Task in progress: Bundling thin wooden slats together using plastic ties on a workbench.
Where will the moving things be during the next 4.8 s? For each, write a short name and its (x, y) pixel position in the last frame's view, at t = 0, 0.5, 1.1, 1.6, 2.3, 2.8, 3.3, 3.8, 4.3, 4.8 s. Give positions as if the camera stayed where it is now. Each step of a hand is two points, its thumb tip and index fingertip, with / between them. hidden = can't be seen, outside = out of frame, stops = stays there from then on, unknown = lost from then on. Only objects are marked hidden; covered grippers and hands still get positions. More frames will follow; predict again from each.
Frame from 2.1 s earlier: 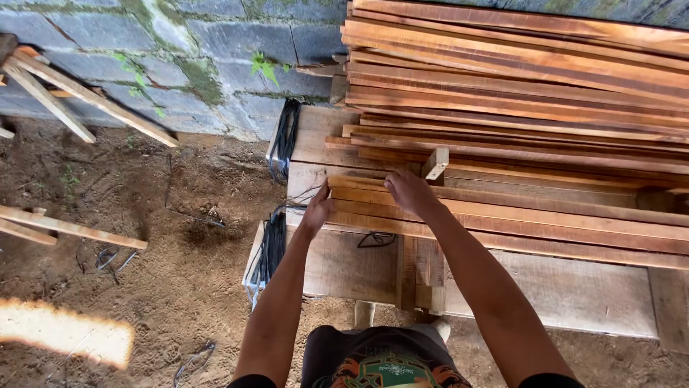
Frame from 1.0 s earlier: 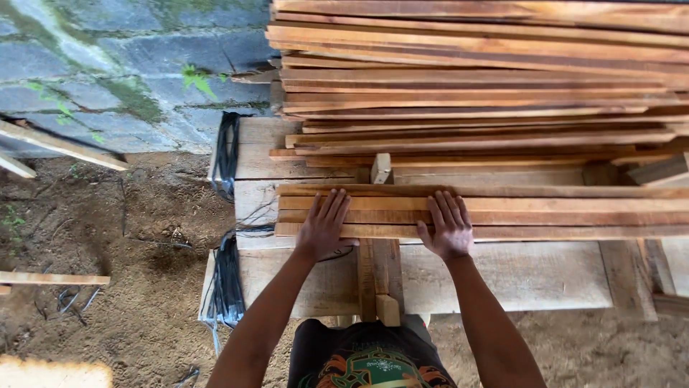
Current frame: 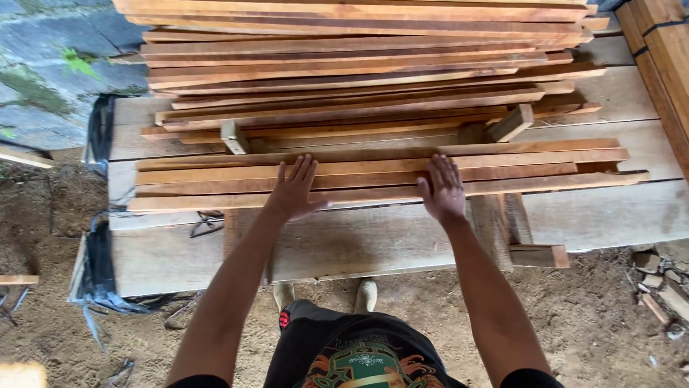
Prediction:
pair of thin wooden slats: (385, 194) (386, 194) (396, 188) (395, 189) (397, 201) (393, 202) (398, 216) (394, 230) (399, 241) (401, 240)
left hand: (327, 205)/(316, 162) (336, 183)/(328, 157) (328, 188)/(317, 174) (328, 196)/(320, 187) (321, 216)/(323, 203) (320, 214)/(324, 199) (325, 235)/(328, 221) (305, 248)/(303, 235) (345, 264)/(330, 248) (324, 240)/(315, 247)
right hand: (418, 176)/(426, 160) (439, 167)/(443, 155) (457, 168)/(463, 162) (487, 173)/(477, 184) (482, 202)/(480, 201) (448, 210)/(453, 189) (461, 221)/(463, 210) (467, 235)/(466, 228) (430, 257)/(441, 244) (452, 227)/(462, 242)

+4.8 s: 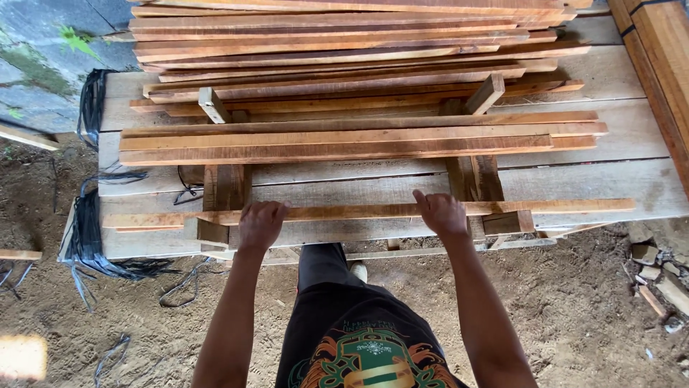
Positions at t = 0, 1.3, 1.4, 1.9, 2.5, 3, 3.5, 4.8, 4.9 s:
pair of thin wooden slats: (358, 150) (364, 156) (363, 156) (361, 158) (357, 169) (356, 183) (359, 196) (354, 181) (354, 181)
left hand: (288, 206)/(280, 213) (286, 167)/(285, 149) (285, 169)/(285, 152) (284, 173)/(283, 153) (290, 179)/(281, 179) (279, 179)/(270, 191) (303, 191)/(297, 198) (284, 135)/(280, 126) (284, 133)/(280, 125)
right hand: (415, 197)/(427, 214) (467, 156)/(449, 153) (465, 150)/(447, 142) (408, 160)/(415, 144) (407, 171)/(426, 166) (413, 172)/(423, 185) (392, 190)/(405, 196) (457, 123)/(436, 131) (459, 126)/(440, 130)

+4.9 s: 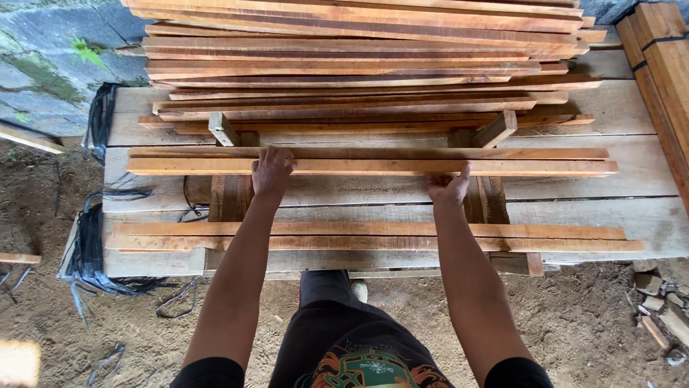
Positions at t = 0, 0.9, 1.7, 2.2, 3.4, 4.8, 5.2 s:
pair of thin wooden slats: (372, 167) (381, 180) (374, 190) (372, 206) stops
pair of thin wooden slats: (368, 153) (368, 153) (368, 153) (368, 153) (359, 153) (368, 166) (369, 180)
left hand: (294, 166)/(290, 158) (293, 190)/(295, 174) (303, 192)/(289, 194) (288, 196)/(282, 202) (292, 149)/(285, 147) (297, 178)/(291, 159) (304, 174)/(288, 175)
right hand: (473, 165)/(452, 166) (471, 187)/(462, 188) (415, 193)/(426, 189) (420, 199)/(427, 204) (461, 155)/(446, 166) (418, 174)/(428, 158) (421, 177)/(432, 177)

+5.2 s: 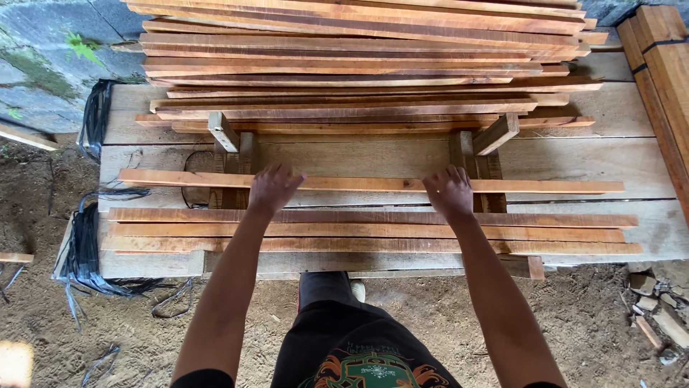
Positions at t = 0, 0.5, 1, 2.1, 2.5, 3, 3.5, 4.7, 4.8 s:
pair of thin wooden slats: (371, 246) (371, 246) (371, 246) (371, 246) (371, 246) (371, 246) (344, 235) (280, 242) (275, 241)
pair of thin wooden slats: (367, 231) (367, 231) (367, 231) (367, 231) (367, 231) (367, 231) (340, 220) (275, 227) (271, 226)
pair of thin wooden slats: (372, 217) (372, 217) (372, 217) (372, 217) (372, 217) (372, 217) (344, 207) (270, 212) (266, 213)
pair of thin wooden slats: (370, 184) (371, 202) (367, 203) (344, 204) (300, 201) (308, 201) (277, 207) (262, 202) (274, 197)
left hand: (304, 178)/(287, 179) (293, 195)/(283, 200) (285, 193)/(282, 200) (194, 199)/(200, 192) (163, 211)/(158, 185) (119, 192)/(137, 182) (74, 201)/(80, 181) (103, 212)/(115, 192) (95, 213)/(97, 203)
right hand: (423, 181)/(434, 181) (420, 199)/(428, 201) (420, 197)/(427, 200) (314, 201)/(324, 201) (240, 198)/(262, 197) (246, 200)/(263, 197) (245, 200)/(259, 196) (210, 201)/(225, 189) (205, 203)/(219, 190)

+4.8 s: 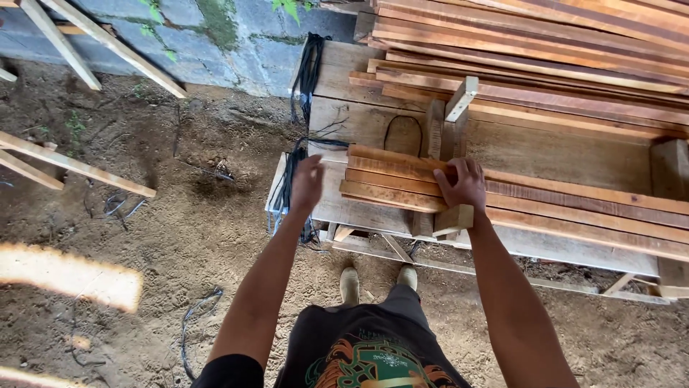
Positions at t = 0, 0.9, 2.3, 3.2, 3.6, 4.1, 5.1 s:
pair of thin wooden slats: (517, 179) (520, 181) (536, 187) stops
black plastic tie: hidden (295, 148) (323, 131) (420, 153) (426, 149) (427, 164) (429, 171)
left hand: (323, 165)/(322, 156) (289, 163)/(286, 164) (262, 201)/(260, 195) (411, 228)/(416, 227) (409, 191)/(413, 191) (433, 155)/(433, 158) (424, 165)/(424, 175)
right hand: (434, 173)/(448, 163) (434, 172)/(450, 165) (408, 49)/(391, 49) (432, 122)/(424, 131) (430, 124)/(421, 119) (439, 141)/(427, 141) (441, 171)/(439, 172)

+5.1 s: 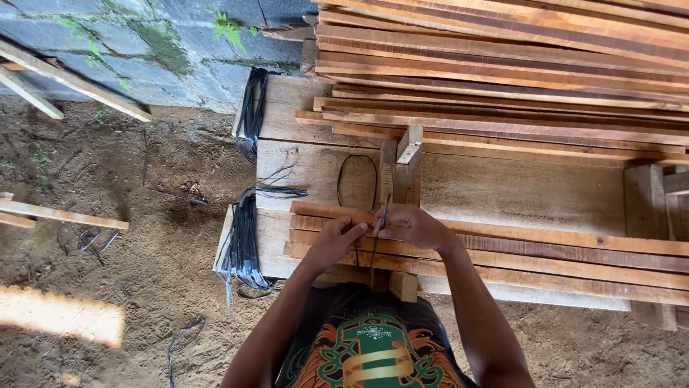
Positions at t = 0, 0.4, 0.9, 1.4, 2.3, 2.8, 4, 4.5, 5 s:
black plastic tie: (368, 232) (359, 226) (366, 219) (364, 226) (358, 224) stops
left hand: (363, 223)/(366, 233) (356, 209)/(366, 210) (351, 221)/(345, 238) (359, 210)/(365, 234) (350, 216)/(355, 239) (347, 219)/(350, 242) (354, 210)/(352, 231) (346, 214)/(343, 234) (356, 219)/(351, 240)
right hand: (380, 233)/(377, 233) (372, 226)/(363, 220) (378, 173)/(375, 178) (362, 158)/(365, 174) (337, 183)/(345, 195) (343, 177)/(353, 187) stops

